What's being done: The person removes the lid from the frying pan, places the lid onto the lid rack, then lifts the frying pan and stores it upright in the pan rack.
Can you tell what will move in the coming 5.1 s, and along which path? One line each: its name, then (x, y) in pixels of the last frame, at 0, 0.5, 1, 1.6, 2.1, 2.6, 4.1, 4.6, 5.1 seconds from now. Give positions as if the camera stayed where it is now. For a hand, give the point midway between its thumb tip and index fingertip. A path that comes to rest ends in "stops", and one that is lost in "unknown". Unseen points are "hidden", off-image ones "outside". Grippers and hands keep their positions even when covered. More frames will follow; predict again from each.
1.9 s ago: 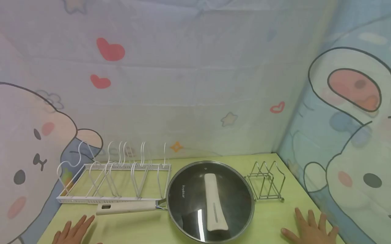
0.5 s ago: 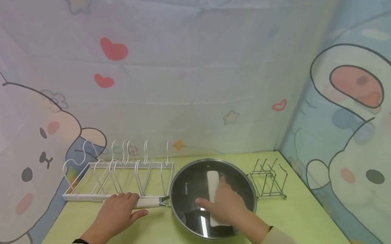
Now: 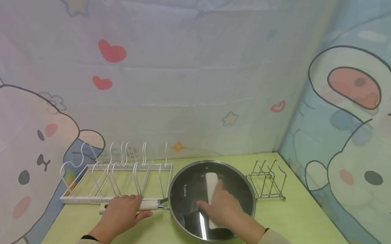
glass lid with cream handle: (213, 199) (212, 199) (213, 199) (212, 198) (212, 199) (213, 199) (201, 190) stops

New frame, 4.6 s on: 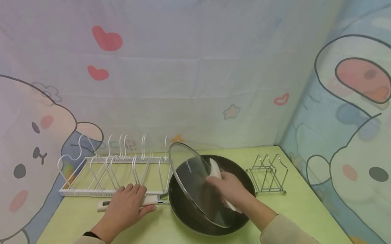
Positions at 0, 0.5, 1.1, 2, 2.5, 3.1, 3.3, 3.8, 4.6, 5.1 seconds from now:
glass lid with cream handle: (202, 185) (201, 185) (203, 180) (213, 176) (218, 174) (223, 171) (225, 169) (232, 163) (249, 151) (262, 145)
left hand: (151, 198) (152, 196) (153, 198) (156, 198) (157, 198) (158, 198) (160, 197) (169, 194) (206, 197) (220, 198)
right hand: (207, 176) (207, 177) (207, 173) (218, 173) (223, 172) (227, 167) (229, 165) (234, 162) (250, 152) (262, 147)

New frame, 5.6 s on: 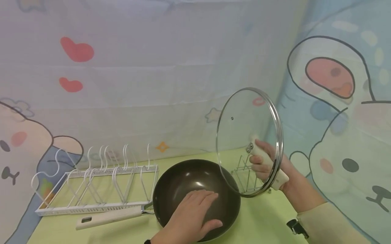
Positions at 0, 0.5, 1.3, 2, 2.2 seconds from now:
glass lid with cream handle: (250, 142) (258, 138) (266, 135) (270, 132) (269, 132)
left hand: (216, 202) (226, 202) (235, 197) (248, 182) (249, 179)
right hand: (248, 144) (257, 138) (264, 136) (270, 134) (269, 134)

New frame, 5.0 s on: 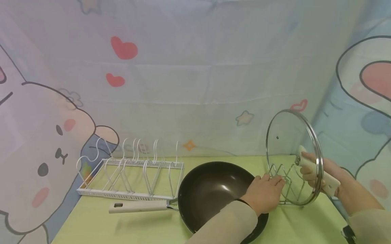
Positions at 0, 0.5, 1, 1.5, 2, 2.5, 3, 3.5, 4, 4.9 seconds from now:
glass lid with cream handle: (294, 157) (292, 161) (293, 164) stops
left hand: (277, 181) (277, 182) (277, 182) (277, 182) (277, 182) (277, 182) (277, 186) (272, 190) (267, 193) (251, 195)
right hand: (294, 155) (290, 159) (291, 162) (291, 163) (292, 162) (292, 161) (291, 160) (295, 160) unknown

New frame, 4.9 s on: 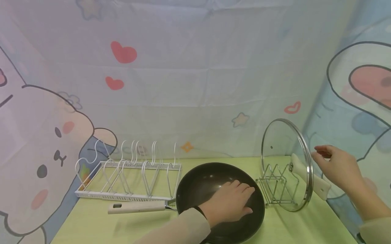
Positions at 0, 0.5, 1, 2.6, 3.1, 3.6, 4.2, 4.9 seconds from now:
black frying pan with cream handle: (220, 203) (220, 203) (220, 203) (220, 203) (221, 202) (221, 201) (221, 190) (220, 185)
left hand: (248, 195) (237, 194) (219, 190) (164, 201) (164, 204) (165, 204) (170, 200) (171, 203)
right hand: (305, 148) (307, 145) (313, 138) (229, 228) unknown

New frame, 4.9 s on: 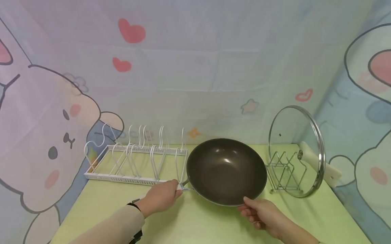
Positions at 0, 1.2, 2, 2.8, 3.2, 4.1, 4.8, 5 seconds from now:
black frying pan with cream handle: (227, 172) (224, 169) (224, 169) (221, 167) (221, 167) (219, 163) stops
left hand: (179, 188) (182, 196) (182, 197) (191, 201) (193, 202) (202, 202) (212, 204) (215, 205)
right hand: (236, 199) (242, 191) (243, 191) (246, 185) (247, 184) (248, 174) (248, 169) (248, 167)

